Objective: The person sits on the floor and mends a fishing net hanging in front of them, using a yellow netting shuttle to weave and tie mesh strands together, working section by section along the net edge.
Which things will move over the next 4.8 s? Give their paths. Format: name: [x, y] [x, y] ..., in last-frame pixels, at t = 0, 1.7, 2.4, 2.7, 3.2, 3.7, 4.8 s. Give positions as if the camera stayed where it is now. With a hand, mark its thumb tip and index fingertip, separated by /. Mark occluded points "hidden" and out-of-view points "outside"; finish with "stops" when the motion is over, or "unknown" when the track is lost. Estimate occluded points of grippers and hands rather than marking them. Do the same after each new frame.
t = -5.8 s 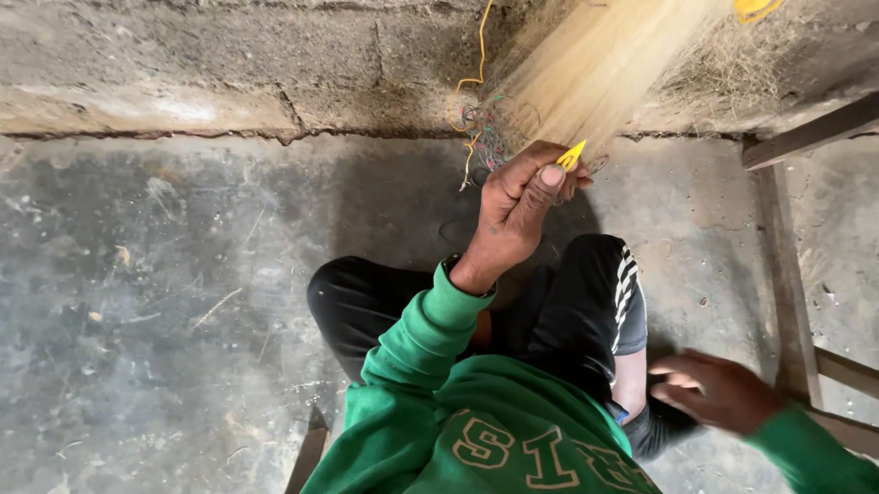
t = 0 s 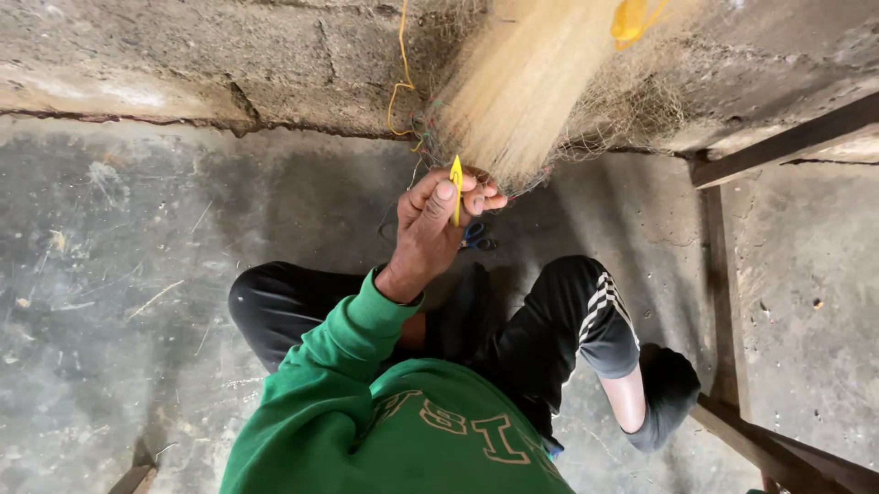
yellow netting shuttle: [456, 189] [481, 214] [467, 203] [445, 187] [436, 168] [411, 190] [438, 245]
pale fishing net: [519, 89] [524, 175] [540, 135] [567, 95] [564, 65] [575, 102] [613, 121]
wooden chair: hidden hidden outside outside [739, 406] [786, 433] [803, 493]
left hand: [444, 191]/[472, 185] [474, 220]/[495, 208] [455, 204]/[479, 198] [438, 187]/[460, 183] [423, 170]/[448, 167] [398, 198]/[428, 192] [427, 248]/[455, 230]

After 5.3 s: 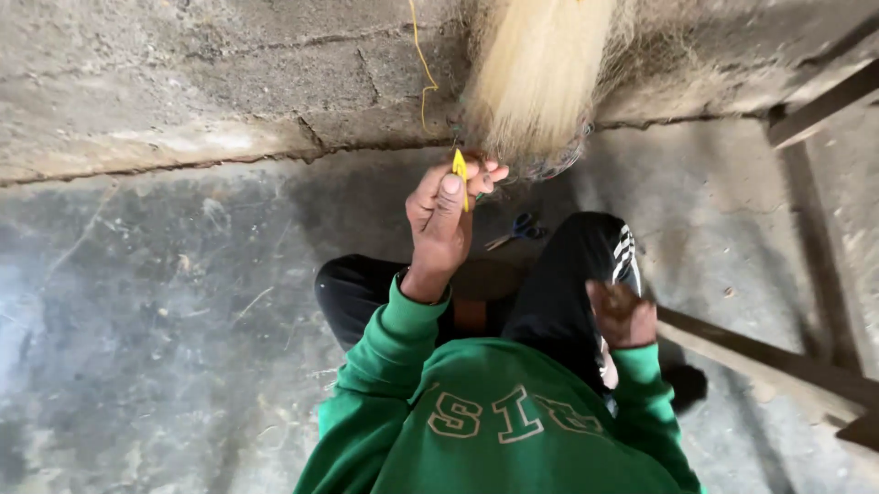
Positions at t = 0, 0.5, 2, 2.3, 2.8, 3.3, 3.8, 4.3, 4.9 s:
yellow netting shuttle: [461, 178] [525, 195] [656, 174] [649, 172] [656, 172] [683, 184] [678, 183] [658, 187] [663, 185]
pale fishing net: [536, 82] [532, 123] [565, 78] [562, 83] [559, 87] stops
left hand: [451, 181]/[474, 170] [517, 210]/[530, 191] [575, 184]/[568, 161] [577, 182]/[561, 166] [588, 185]/[574, 171] [578, 143]/[587, 148] [580, 159]/[567, 146] [555, 158]/[546, 143] [563, 166]/[556, 143]
right hand: [582, 295]/[599, 302] [516, 208]/[522, 182] [629, 166]/[616, 165] [622, 158]/[609, 159] [622, 169]/[627, 143] [638, 185]/[648, 154] [637, 186]/[642, 152] [613, 191]/[619, 161] [621, 188]/[625, 163]

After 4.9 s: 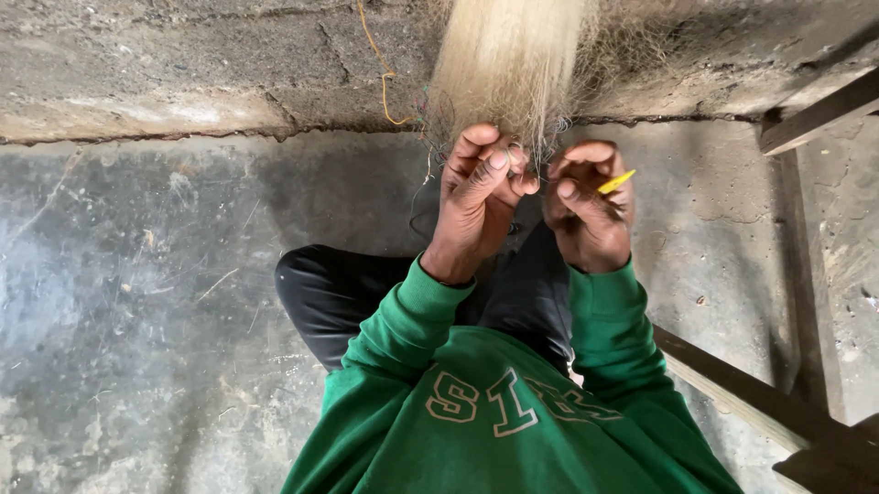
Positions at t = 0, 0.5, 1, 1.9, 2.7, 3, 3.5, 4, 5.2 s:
yellow netting shuttle: [610, 185] [585, 302] [449, 435] [661, 194] [666, 188] [556, 169] [533, 170] [490, 180] [423, 337]
pale fishing net: [505, 75] [494, 77] [502, 73] [499, 66] [491, 72] [482, 86] [479, 89] [487, 82] [507, 78]
left hand: [502, 160]/[495, 135] [502, 193]/[495, 168] [517, 199]/[527, 192] [494, 182]/[499, 195] [502, 191]/[505, 204] [506, 214]/[507, 231] [510, 218]/[516, 226] [506, 212]/[514, 216] [517, 173]/[501, 158]
right hand: [566, 186]/[573, 158] [616, 306]/[544, 278] [455, 434]/[426, 412] [676, 192]/[684, 181] [669, 192]/[672, 177] [576, 159]/[573, 168] [545, 154]/[548, 176] [492, 171]/[477, 172] [415, 350]/[410, 335]

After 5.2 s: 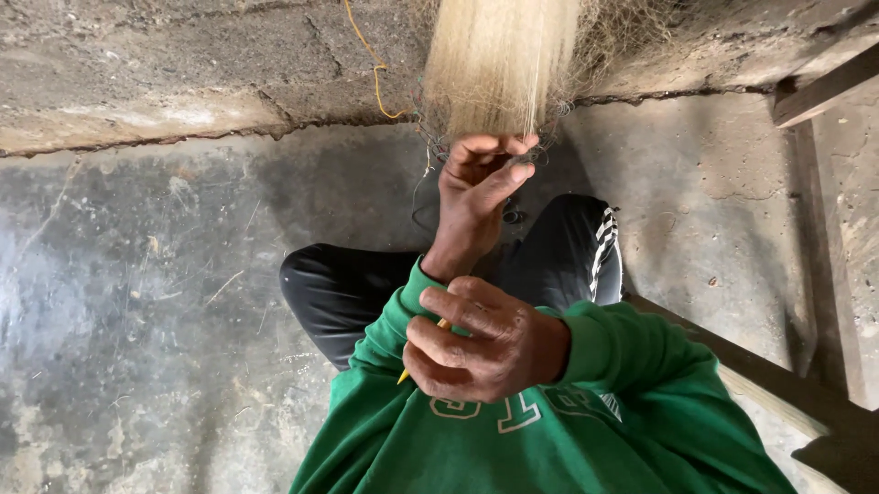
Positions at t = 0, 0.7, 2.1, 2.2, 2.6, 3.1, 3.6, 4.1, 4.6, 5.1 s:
yellow netting shuttle: [423, 351] [405, 369] [443, 261] [444, 261] [426, 323] [392, 434] [393, 444] [394, 453] [434, 490] [531, 186]
left hand: [515, 170]/[498, 155] [496, 206]/[491, 177] [456, 192]/[480, 181] [458, 189]/[480, 173] [463, 180]/[485, 154] [469, 171]/[492, 147] [484, 167]/[498, 145] [487, 182]/[487, 156] [496, 200]/[497, 178] [468, 167]/[493, 175]
right hand: [416, 366]/[410, 349] [404, 364]/[401, 369] [477, 263]/[455, 251] [477, 265]/[454, 252] [420, 341]/[412, 326] [420, 421]/[390, 420] [407, 484]/[391, 488] [404, 454]/[389, 455] [444, 481]/[428, 489] [552, 186]/[540, 197]

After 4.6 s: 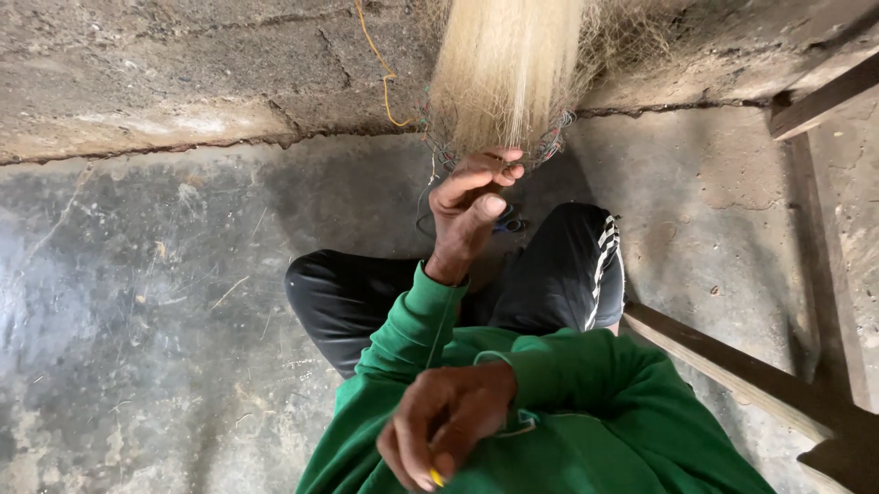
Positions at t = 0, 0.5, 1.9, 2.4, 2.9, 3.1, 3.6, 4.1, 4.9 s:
yellow netting shuttle: [434, 475] [529, 185] [765, 156] [661, 150] [800, 215] [600, 367] [637, 213] [625, 127] hidden
pale fishing net: [503, 77] [503, 68] [498, 66] [502, 71] [501, 72] [502, 71] [487, 62] [486, 76] [472, 103]
left hand: [496, 200]/[497, 179] [469, 169]/[494, 177] [494, 149]/[510, 156] [491, 155]/[490, 147] [498, 165]/[505, 163] [539, 196]/[532, 189] [545, 207]/[559, 196] [628, 211]/[630, 196] [643, 205]/[633, 185]
right hand: [445, 466]/[428, 475] [549, 185]/[538, 195] [759, 154]/[701, 154] [647, 154]/[657, 138] [701, 206]/[695, 216] [589, 342]/[559, 344] [639, 237]/[610, 182] [673, 107]/[661, 112] [642, 112]/[653, 126]

